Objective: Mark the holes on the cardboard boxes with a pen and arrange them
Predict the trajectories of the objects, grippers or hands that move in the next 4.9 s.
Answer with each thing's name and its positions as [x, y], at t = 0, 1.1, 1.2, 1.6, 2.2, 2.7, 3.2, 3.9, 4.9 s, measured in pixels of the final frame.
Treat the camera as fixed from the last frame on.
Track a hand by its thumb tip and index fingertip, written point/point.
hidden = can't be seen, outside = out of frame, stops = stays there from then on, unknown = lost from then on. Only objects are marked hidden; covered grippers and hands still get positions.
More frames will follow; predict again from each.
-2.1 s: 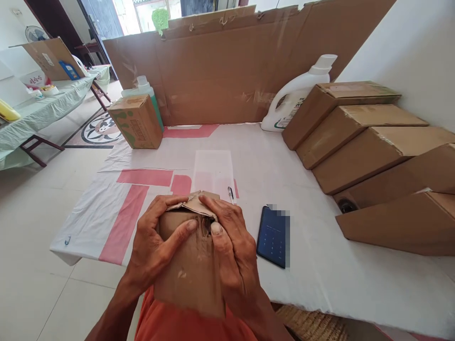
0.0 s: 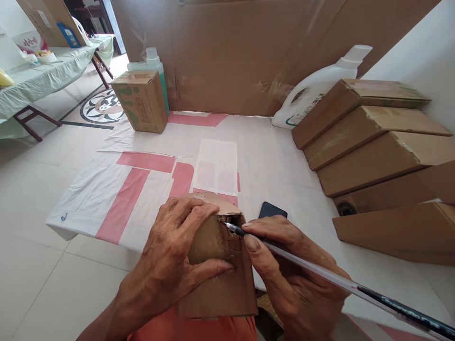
plain cardboard box with a torn corner hole: [217, 260] [216, 264] [216, 264] [214, 269] [213, 269] [192, 260] [204, 264] [205, 232] [204, 201]
clear pen with black grip: [334, 278] [236, 193] [233, 195] [232, 203] stops
black smartphone: [273, 211] [273, 211] [273, 211] [281, 229] hidden hidden hidden [271, 218] [272, 205]
left hand: [230, 258]/[222, 209] [220, 251]/[211, 204] [220, 249]/[210, 202] [224, 251]/[213, 203] [222, 247]/[212, 202] [209, 239]/[215, 209] [216, 245]/[214, 206] [213, 214]/[207, 181] [177, 201]/[187, 191]
right hand: [246, 234]/[244, 233] [229, 211]/[229, 208] [227, 211]/[231, 210] [259, 233]/[279, 238] [335, 292]/[297, 247] unknown

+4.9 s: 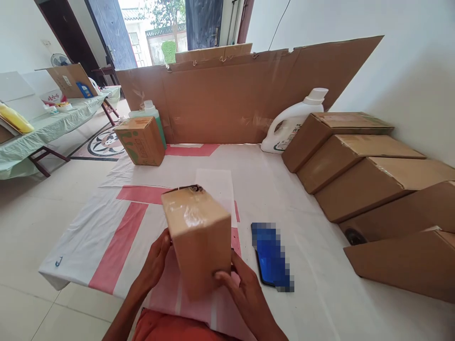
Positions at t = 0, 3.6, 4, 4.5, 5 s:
cardboard box with green coconut print: [141, 141] [141, 141] [139, 140] [148, 163] [160, 235]
left hand: [171, 241]/[183, 227] [172, 174]/[165, 171] [123, 145]/[123, 147] [141, 201]/[139, 190] [133, 260]/[144, 232]
right hand: [214, 266]/[211, 245] [218, 211]/[220, 205] [154, 158]/[165, 153] [170, 187]/[175, 176] [200, 241]/[198, 225]

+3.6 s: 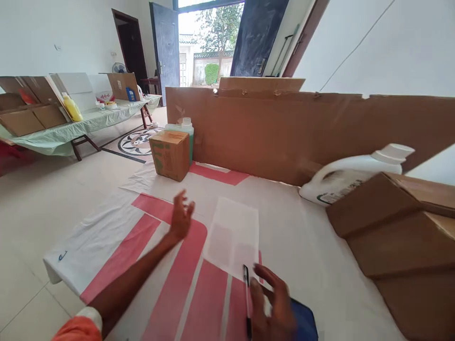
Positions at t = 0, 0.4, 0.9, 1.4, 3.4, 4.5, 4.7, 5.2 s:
clear pen with black grip: [247, 299] [247, 299] [247, 299] [247, 299] [247, 299] [247, 299] [247, 299] [301, 296]
cardboard box with green coconut print: [171, 154] [169, 151] [175, 182] [173, 289] hidden [222, 328] [217, 323] [220, 330]
left hand: [195, 199]/[187, 190] [152, 151]/[152, 152] [156, 218]/[157, 204] [133, 295]/[151, 257] outside/[153, 300] [198, 259]/[194, 251] [191, 256]/[190, 251] [206, 290]/[211, 254]
right hand: [240, 263]/[242, 253] [178, 172]/[190, 169] [189, 212]/[197, 199] [215, 301]/[214, 272] outside/[274, 291] [199, 260]/[199, 271] [244, 270]/[242, 265] [281, 317]/[287, 334]

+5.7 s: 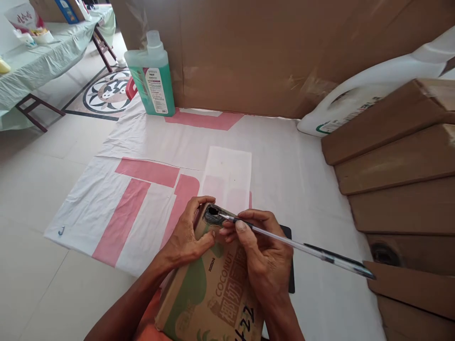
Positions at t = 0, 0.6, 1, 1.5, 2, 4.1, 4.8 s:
clear pen with black grip: [295, 244] [270, 241] [325, 215] [248, 202] [249, 207] stops
black smartphone: [288, 256] [288, 256] [288, 256] [288, 256] [281, 255] outside [297, 264]
left hand: [214, 235]/[214, 202] [214, 237]/[213, 202] [204, 242]/[207, 206] [194, 235]/[189, 204] [193, 234]/[190, 203] unknown
right hand: [235, 219]/[236, 218] [219, 224]/[216, 225] [254, 195]/[251, 202] [242, 215]/[242, 217] [268, 254]/[287, 258] [259, 264]/[201, 267] [294, 245]/[305, 269]

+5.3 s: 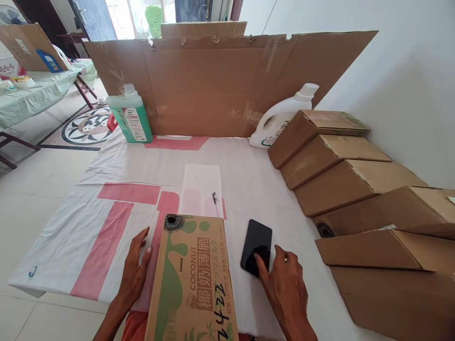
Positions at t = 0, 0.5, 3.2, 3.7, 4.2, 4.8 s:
plain cardboard box with a torn corner hole: [397, 303] [397, 303] [397, 303] outside [363, 297] [173, 219]
cardboard box with green coconut print: [192, 279] [160, 258] [123, 131] stops
left hand: [149, 247]/[148, 230] [85, 252]/[115, 243] unknown
right hand: [256, 257]/[262, 247] [188, 283]/[192, 236] unknown

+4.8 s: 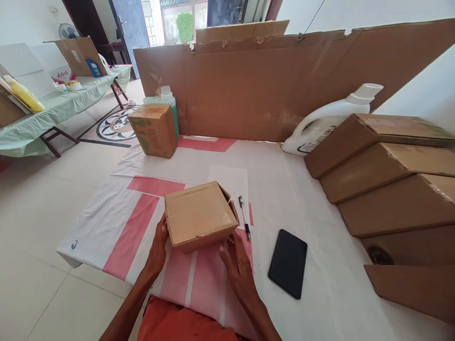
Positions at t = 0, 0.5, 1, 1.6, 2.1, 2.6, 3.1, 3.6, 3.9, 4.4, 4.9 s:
plain cardboard box with a torn corner hole: [200, 216] [200, 213] [198, 207] [215, 229] [215, 229] [191, 260] [194, 252] [206, 261] [209, 263] [220, 267] [221, 267]
clear pen with black grip: [244, 218] [244, 218] [244, 218] [244, 218] [244, 218] [244, 218] [244, 218] [245, 211] [312, 211] [318, 260] [329, 268]
left hand: [165, 225]/[171, 212] [173, 217]/[183, 212] [164, 221]/[169, 203] [208, 266]/[211, 272] [193, 198]/[189, 187] [215, 212]/[207, 203] [208, 227]/[206, 216] [220, 232]/[215, 206] [221, 238]/[217, 206] [235, 247]/[223, 213] [239, 251]/[222, 215]
right hand: [222, 244]/[226, 226] [224, 230]/[219, 226] [216, 235]/[226, 207] [214, 186]/[210, 191] [241, 184]/[223, 184] [227, 213]/[217, 198] [228, 235]/[220, 208] [249, 226]/[254, 233] [269, 214]/[270, 220] [243, 233]/[240, 224] [255, 246]/[252, 249]

